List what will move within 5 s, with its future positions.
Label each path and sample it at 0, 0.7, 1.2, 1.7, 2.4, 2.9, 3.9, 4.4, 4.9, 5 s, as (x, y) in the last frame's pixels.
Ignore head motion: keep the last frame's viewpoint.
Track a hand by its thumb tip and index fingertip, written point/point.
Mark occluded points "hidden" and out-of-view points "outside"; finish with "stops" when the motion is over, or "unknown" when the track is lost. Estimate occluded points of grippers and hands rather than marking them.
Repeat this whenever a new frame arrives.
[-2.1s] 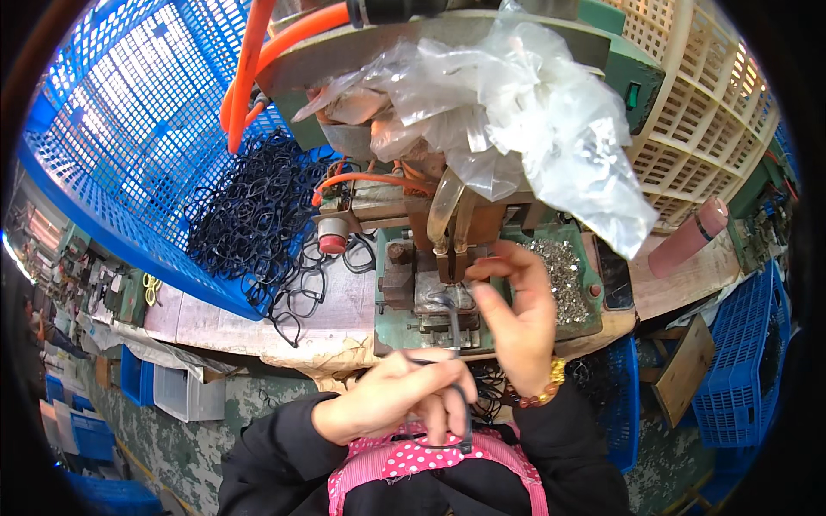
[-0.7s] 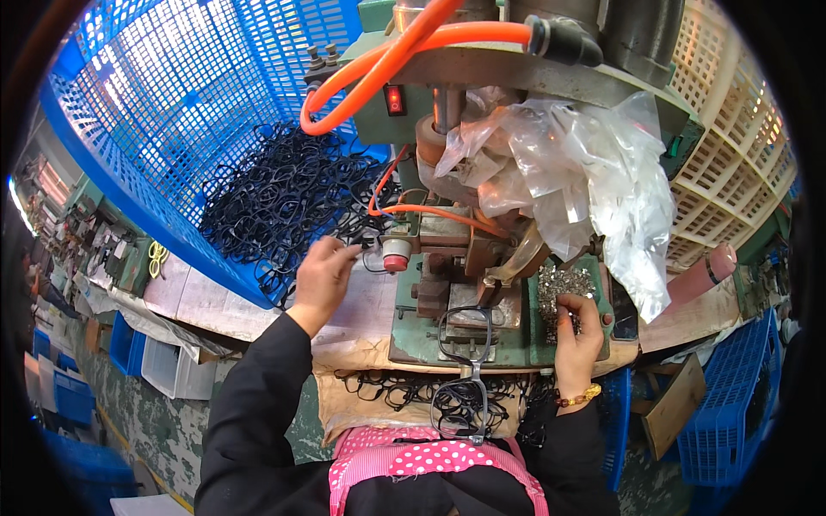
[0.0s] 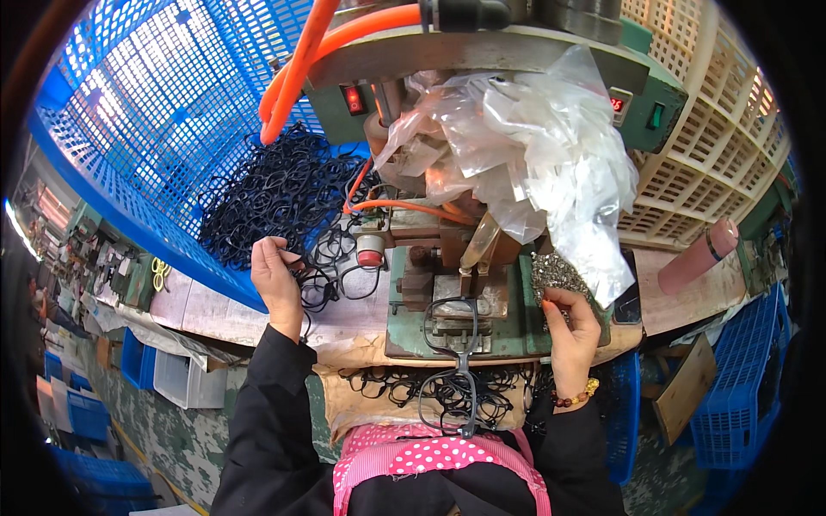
black eyeglass frame: (297, 267) (287, 261) (337, 262) (358, 292) (461, 363) (462, 361) (462, 361) hidden hidden hidden
black eyeglass frame: hidden hidden hidden hidden hidden (348, 297) (326, 306) (333, 263) (387, 343) (361, 330)
left hand: (266, 239)/(284, 243) (287, 252)/(289, 247) (350, 257)/(366, 251) (390, 301)/(420, 315) (464, 347)/(477, 381) (359, 307)/(345, 291) (336, 303)/(343, 299) (354, 260)/(357, 263) (405, 333)/(417, 316) (387, 333)/(393, 317)
right hand: (548, 305)/(548, 294) (536, 305)/(536, 292) (472, 295)/(493, 261) (478, 295)/(494, 255) (555, 309)/(562, 291) (558, 302)/(560, 298) (534, 298)/(534, 286) (471, 295)/(492, 264) (480, 294)/(495, 259) (484, 292)/(493, 269)

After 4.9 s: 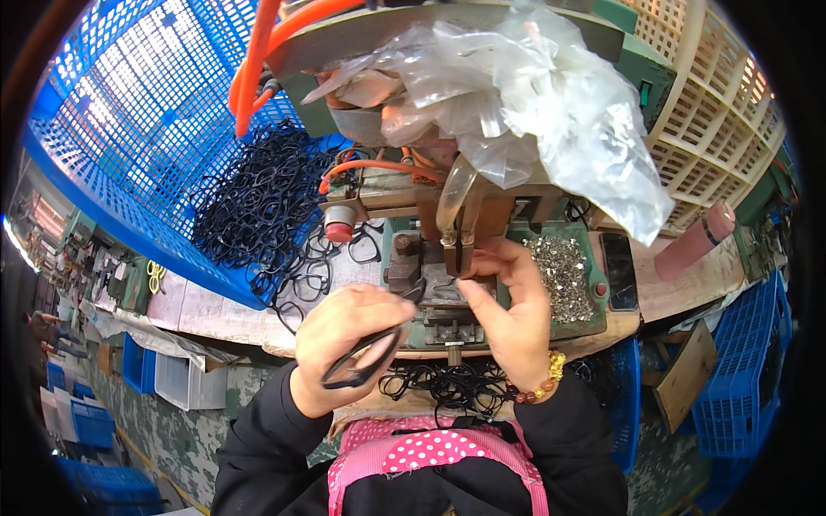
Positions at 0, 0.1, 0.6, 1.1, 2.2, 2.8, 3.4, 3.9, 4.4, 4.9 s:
black eyeglass frame: (378, 335) (352, 322) (317, 342) (310, 405) (314, 248) (338, 302) (453, 352) stops
black eyeglass frame: hidden hidden hidden hidden hidden hidden (285, 307) (281, 311) (316, 310) (302, 307)
brown paper sheet: (385, 406) (385, 406) (385, 406) (375, 388) (376, 408) stops
left hand: (389, 325)/(400, 306) (371, 325)/(376, 308) (331, 348)/(335, 333) (330, 404)/(334, 410) (341, 253)/(338, 249) (372, 292)/(380, 282) (445, 363)/(469, 338) (307, 324)/(294, 317) (333, 337)/(316, 331) (310, 313)/(318, 308)
right hand: (467, 282)/(480, 246) (471, 280)/(478, 257) (468, 304)/(470, 298) (513, 334)/(518, 325) (457, 284)/(473, 261) (454, 279)/(480, 238) (560, 296)/(565, 278) (545, 287)/(549, 284) (557, 284)/(557, 275) (540, 290)/(541, 278)

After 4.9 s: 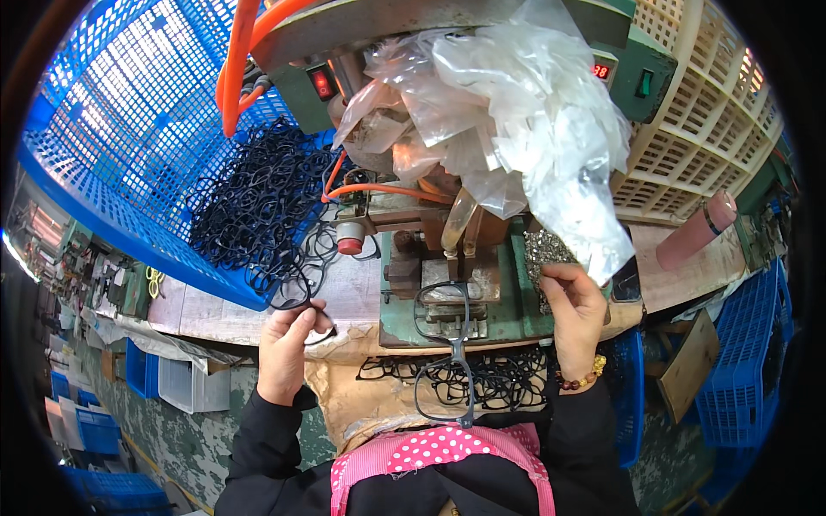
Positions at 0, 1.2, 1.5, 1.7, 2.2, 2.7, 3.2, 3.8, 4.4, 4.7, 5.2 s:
black eyeglass frame: (302, 307) (456, 348) (457, 347) (459, 349) (456, 349) (456, 349) (456, 349) hidden hidden hidden hidden
black eyeglass frame: hidden hidden hidden hidden (310, 254) (306, 293) (326, 326) (307, 259) (454, 347) stops
left hand: (311, 313)/(319, 308) (445, 361)/(465, 338) (446, 363)/(470, 338) (438, 360)/(465, 332) (326, 256)/(322, 250) (322, 291)/(316, 271) (335, 317)/(360, 323) (297, 242)/(344, 240) (457, 338)/(477, 370) (457, 335)/(477, 367) (293, 304)/(297, 298)
right hand: (543, 283)/(544, 271) (528, 271)/(537, 241) (566, 281)/(570, 262) (544, 288)/(550, 279) (552, 280)/(555, 277) (550, 283)/(554, 275) (527, 281)/(528, 269) (456, 280)/(478, 244) (569, 266)/(579, 239) (550, 289)/(557, 272) (551, 281)/(553, 275)

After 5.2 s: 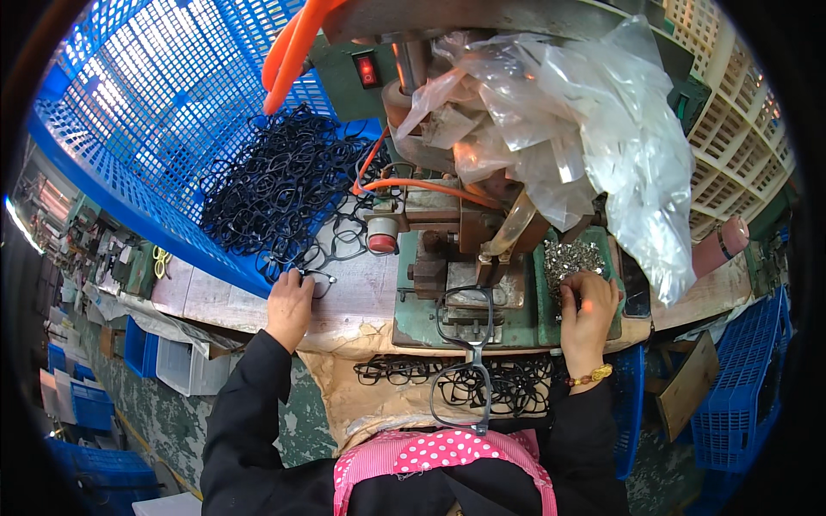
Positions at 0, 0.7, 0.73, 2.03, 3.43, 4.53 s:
black eyeglass frame: (302, 279) (316, 297) (321, 294) (343, 245) (479, 324) (452, 335)
left hand: (306, 293)/(311, 287) (291, 260)/(329, 272) (294, 264)/(330, 274) (366, 248)/(364, 243) (388, 365)/(389, 342) (399, 321)/(477, 342)
right hand: (568, 292)/(571, 286) (572, 290)/(575, 279) (573, 290)/(576, 278) (478, 283)/(508, 251) (445, 383)/(450, 366) (569, 408)/(589, 396)

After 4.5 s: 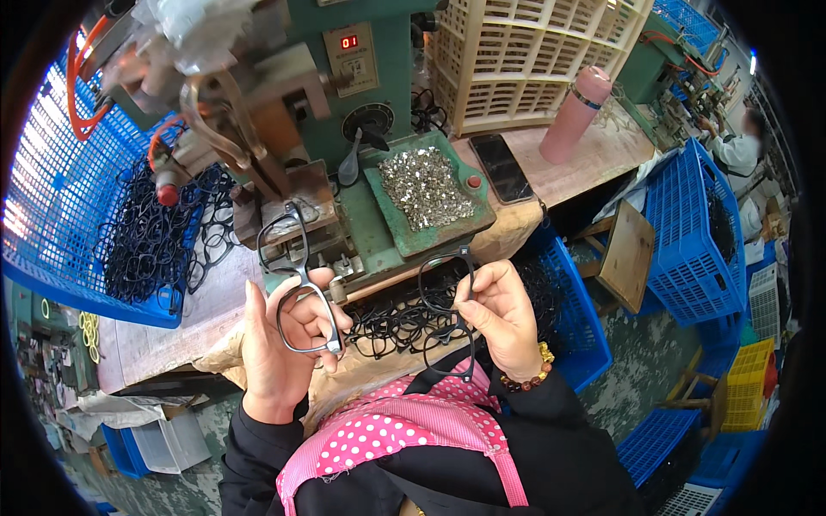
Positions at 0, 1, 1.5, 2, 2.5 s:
black eyeglass frame: (301, 277) (385, 351) (385, 348) (388, 353) (353, 346)
black eyeglass frame: (458, 313) (452, 333) (454, 338) (457, 338) hidden
left hand: (240, 279)/(326, 275) (382, 374)/(395, 357) (382, 369)/(398, 352) (384, 373)/(400, 362) (356, 381)/(340, 363)
right hand: (461, 306)/(477, 285) (456, 332)/(472, 311) (456, 334)/(473, 310) (461, 329)/(477, 305) (418, 266)/(412, 256)

